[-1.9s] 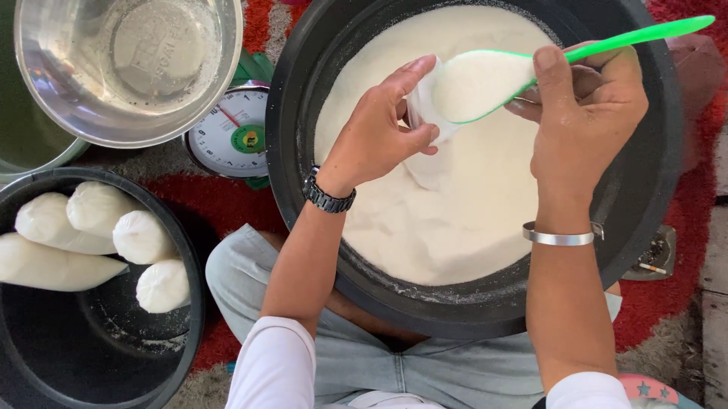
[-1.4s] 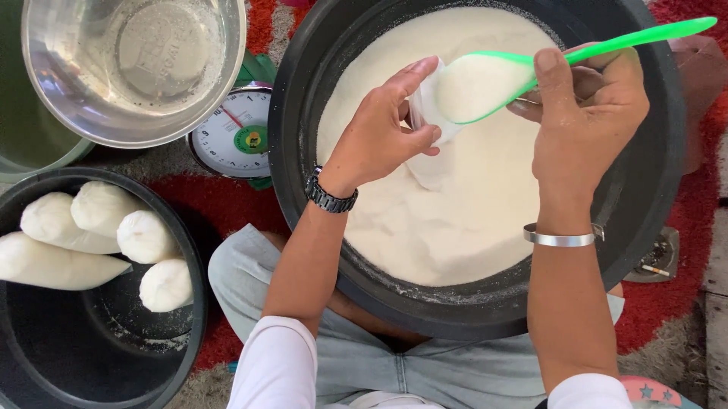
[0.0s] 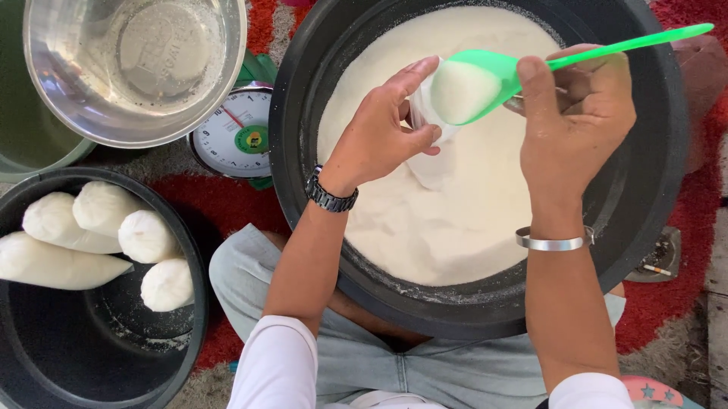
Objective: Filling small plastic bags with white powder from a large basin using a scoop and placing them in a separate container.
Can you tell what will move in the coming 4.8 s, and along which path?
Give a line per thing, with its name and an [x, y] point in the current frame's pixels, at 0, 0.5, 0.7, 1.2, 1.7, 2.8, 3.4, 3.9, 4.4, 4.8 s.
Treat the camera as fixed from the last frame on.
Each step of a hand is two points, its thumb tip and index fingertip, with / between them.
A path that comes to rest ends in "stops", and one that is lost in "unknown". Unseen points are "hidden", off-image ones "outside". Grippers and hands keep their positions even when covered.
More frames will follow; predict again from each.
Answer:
green plastic scoop: [529, 70] [547, 68] [528, 73] [531, 71] [538, 75] [492, 141] [542, 102] [563, 66] [541, 71] [531, 75]
clear plastic bag of white powder: [430, 131] [433, 127] [432, 130] [432, 130] [434, 129] [448, 125] [445, 123] [438, 124] [435, 134] [434, 136]
right hand: [527, 64]/[558, 63] [547, 55]/[577, 58] [522, 67]/[556, 64] [523, 67]/[555, 62] [529, 71]/[564, 62] [486, 153]/[489, 153] [542, 94]/[544, 95] [581, 50]/[586, 55] [543, 60]/[562, 64] [527, 65]/[553, 73]

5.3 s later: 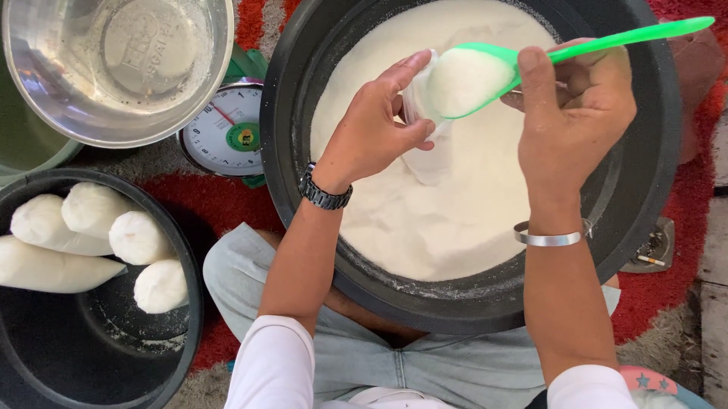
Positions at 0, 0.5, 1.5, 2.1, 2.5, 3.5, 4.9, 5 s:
green plastic scoop: [532, 62] [533, 66] [479, 115] [504, 122] [518, 113] [533, 125] [490, 176] [495, 174]
clear plastic bag of white powder: [428, 127] [428, 127] [432, 115] [440, 114] [444, 112] [449, 112] stops
left hand: [425, 130]/[430, 56] [425, 129]/[429, 56] [431, 124]/[431, 49] [436, 117]/[449, 59] [436, 126]/[448, 64] [435, 133]/[450, 62] stops
right hand: [526, 54]/[556, 58] [524, 59]/[555, 59] [460, 124]/[458, 104] [468, 130]/[470, 109] [478, 124]/[479, 103] [531, 109]/[528, 109] [489, 165]/[497, 172] [498, 161]/[503, 169]

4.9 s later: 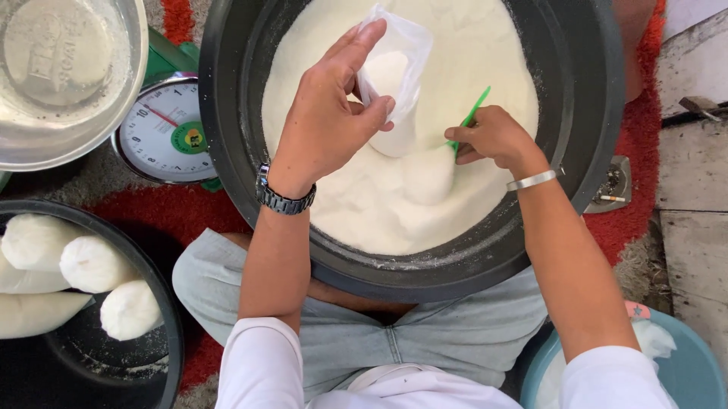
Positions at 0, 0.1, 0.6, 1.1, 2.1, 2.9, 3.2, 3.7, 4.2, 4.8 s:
green plastic scoop: [453, 144] [457, 142] [532, 12] [490, 10] [483, 21] [489, 20] [489, 21] [493, 18] [499, 17] [503, 13]
clear plastic bag of white powder: [394, 82] [393, 82] [391, 81] [378, 99] [377, 104] [381, 101] stops
right hand: [450, 134]/[459, 139] [458, 128]/[464, 136] outside outside outside/[511, 4] outside/[513, 4] outside/[512, 7] outside/[521, 4] outside/[531, 4] outside

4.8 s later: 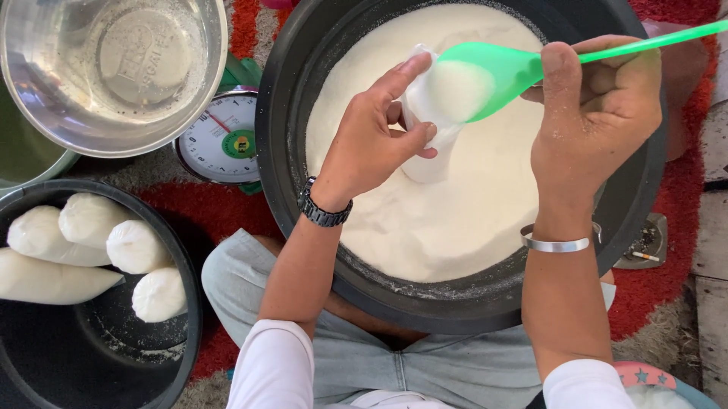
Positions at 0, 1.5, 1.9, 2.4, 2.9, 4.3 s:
green plastic scoop: [552, 64] [490, 102] [535, 60] [587, 35] [558, 53] [480, 80]
clear plastic bag of white powder: [430, 127] [442, 112] [438, 111] [430, 111] [430, 120] [439, 119]
right hand: [551, 47]/[579, 52] [501, 89]/[505, 97] [556, 42]/[557, 55] [615, 14]/[623, 28] [570, 35]/[586, 51] [449, 152]/[455, 137]

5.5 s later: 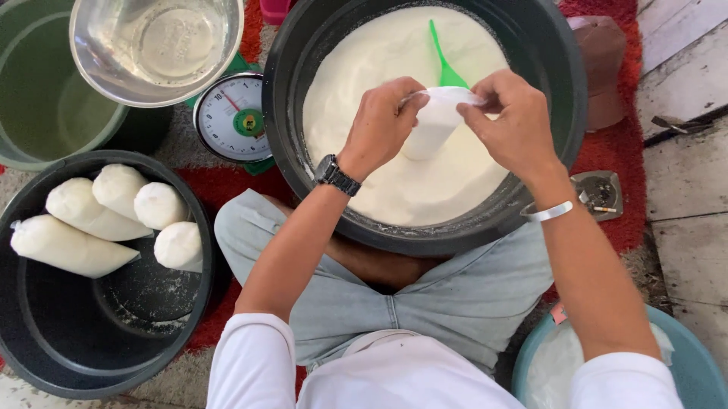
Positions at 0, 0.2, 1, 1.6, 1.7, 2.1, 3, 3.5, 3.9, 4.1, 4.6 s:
clear plastic bag of white powder: [435, 119] [440, 119] [452, 104] [451, 98] [459, 98] [452, 112] [454, 121] [445, 114] [499, 101] [498, 110] [498, 116]
left hand: [420, 102]/[424, 100] [426, 105]/[432, 98] [429, 96]/[439, 83] [381, 89]/[399, 75] [400, 88]/[422, 74] [429, 98]/[438, 77] [453, 98]/[461, 77] [429, 101]/[443, 68] [385, 101]/[420, 99] [397, 103]/[416, 103] [442, 117]/[418, 57]
right hand: [467, 110]/[481, 102] [452, 130]/[476, 81] [466, 69]/[450, 74] [493, 52]/[467, 62] [481, 57]/[459, 69] [460, 74]/[443, 88] [439, 125]/[447, 82] [447, 80]/[438, 88] [580, 37]/[545, 48] [573, 55]/[538, 63] [569, 76]/[545, 78]

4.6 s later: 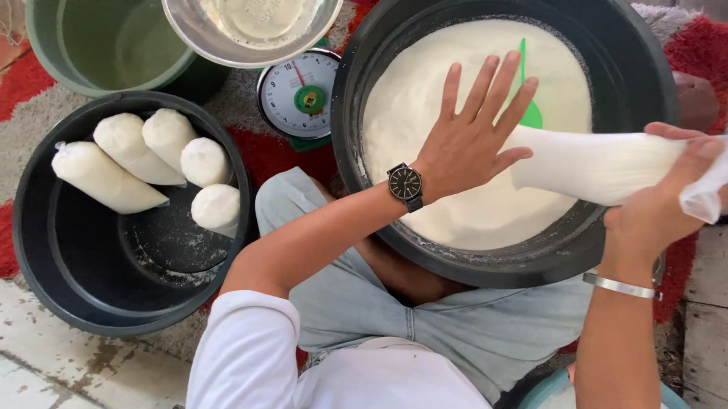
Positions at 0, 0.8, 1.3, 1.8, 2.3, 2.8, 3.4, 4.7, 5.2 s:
clear plastic bag of white powder: [603, 164] [576, 156] [382, 7] outside outside [277, 3] [277, 3] outside hidden
left hand: [531, 147]/[530, 79] [478, 131]/[479, 135] outside/[310, 8] outside outside [414, 100]/[409, 96] [419, 102]/[420, 102] [409, 92]/[406, 90] [414, 97]/[409, 99]
right hand: [709, 144]/[667, 137] [700, 129]/[670, 121] outside outside outside [488, 101]/[494, 123] [485, 129]/[494, 119] outside unknown

